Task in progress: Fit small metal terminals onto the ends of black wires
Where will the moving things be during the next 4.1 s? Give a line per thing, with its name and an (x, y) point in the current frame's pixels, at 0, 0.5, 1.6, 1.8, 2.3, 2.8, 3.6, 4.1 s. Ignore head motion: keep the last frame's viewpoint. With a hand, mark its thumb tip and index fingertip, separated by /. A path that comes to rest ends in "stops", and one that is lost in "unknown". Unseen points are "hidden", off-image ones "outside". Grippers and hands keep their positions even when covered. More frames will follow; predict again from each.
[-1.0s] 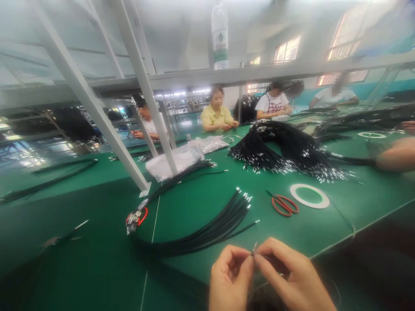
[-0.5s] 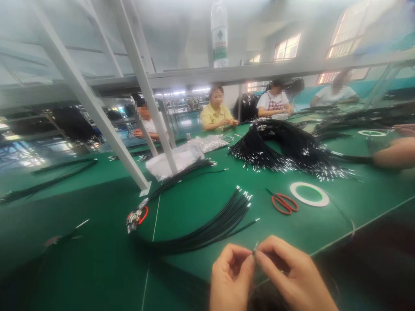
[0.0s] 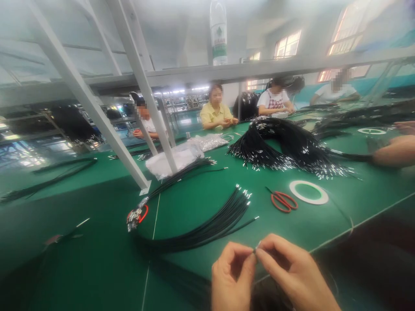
black wire with metal tip: (252, 252) (259, 245) (247, 247) (251, 245) (243, 246) (242, 248) (242, 250) (244, 251)
thin strip of white tape: (255, 251) (261, 241) (250, 242) (253, 240) (246, 241) stops
left hand: (256, 252)/(256, 259) (257, 256)/(259, 246) (247, 252)/(243, 239) (247, 256)/(249, 243) (238, 250)/(239, 242) (242, 247)/(242, 255) (242, 240)/(244, 263) (245, 242)/(241, 267)
right hand: (256, 249)/(258, 262) (255, 244)/(261, 258) (246, 244)/(247, 254) (248, 245)/(248, 254) (242, 242)/(245, 256) (243, 243)/(246, 255) stops

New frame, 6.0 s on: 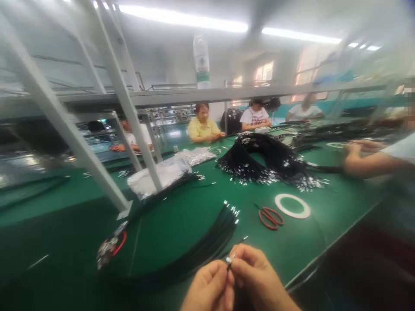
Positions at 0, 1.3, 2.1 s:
thin strip of white tape: (229, 260) (231, 269) (230, 280)
left hand: (229, 266)/(233, 287) (231, 272)/(231, 280) (225, 274)/(232, 290)
right hand: (228, 263)/(234, 274) (230, 266)/(230, 279) (225, 265)/(231, 287)

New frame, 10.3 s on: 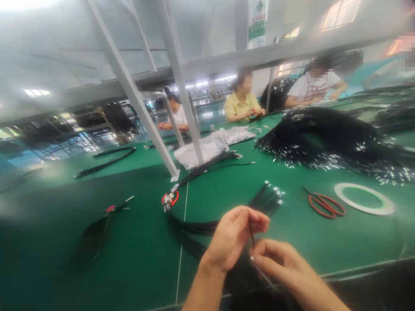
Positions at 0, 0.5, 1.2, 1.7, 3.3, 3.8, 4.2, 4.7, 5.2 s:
black wire with metal tip: (252, 238) (253, 240) (271, 246) (275, 248) (278, 227) (280, 222) (283, 223) (284, 226) (288, 228)
thin strip of white tape: (263, 275) (284, 259) (302, 257) (307, 260) (297, 231) (295, 228) (293, 225) (291, 222) (294, 224)
left hand: (249, 208)/(256, 217) (257, 214)/(262, 227) (299, 258)/(300, 261) (299, 251)/(298, 263) (283, 221)/(290, 238) (286, 221)/(294, 240) (287, 224)/(290, 247) (287, 227)/(294, 249) (287, 231)/(296, 241)
right hand: (248, 255)/(257, 270) (280, 242)/(282, 257) (302, 258)/(299, 267) (310, 259)/(311, 274) (298, 231)/(294, 237) unknown

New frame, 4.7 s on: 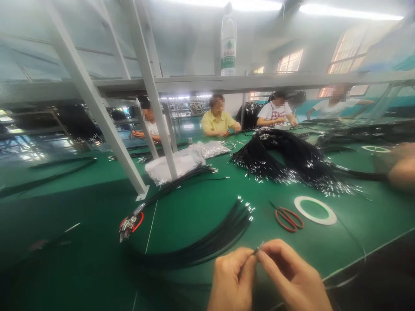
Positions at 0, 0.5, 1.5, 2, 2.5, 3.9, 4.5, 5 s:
black wire with metal tip: (254, 253) (257, 256) (261, 257) (262, 252) (256, 255) (254, 252) (251, 252) (250, 254)
thin strip of white tape: (259, 249) (263, 251) (267, 254) (266, 248) (261, 251) (259, 249) (256, 249) (253, 249)
left hand: (256, 254)/(264, 279) (257, 259)/(266, 269) (256, 266)/(262, 254) (257, 261)/(263, 247) (248, 252)/(257, 252) (252, 253)/(254, 260) (250, 250)/(253, 262) (252, 248)/(253, 268)

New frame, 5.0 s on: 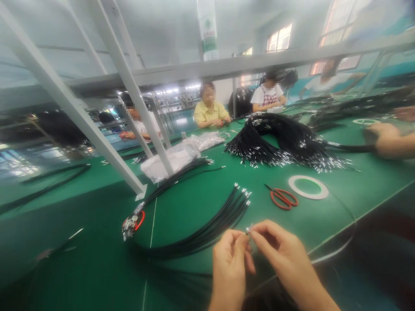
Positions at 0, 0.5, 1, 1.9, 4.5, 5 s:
black wire with metal tip: (246, 235) (244, 239) (243, 245) (268, 252) (252, 266) (197, 246)
thin strip of white tape: (248, 231) (245, 234) (244, 237) (271, 243) (275, 258) (275, 255)
left hand: (247, 230)/(250, 247) (243, 232)/(248, 253) (249, 239)/(251, 262) (263, 249)/(269, 250) (252, 253)/(258, 257) (196, 248)/(204, 259)
right hand: (251, 231)/(249, 241) (245, 233)/(247, 244) (240, 235)/(242, 242) (271, 238)/(273, 250) (281, 269)/(277, 264) (277, 261)/(276, 265)

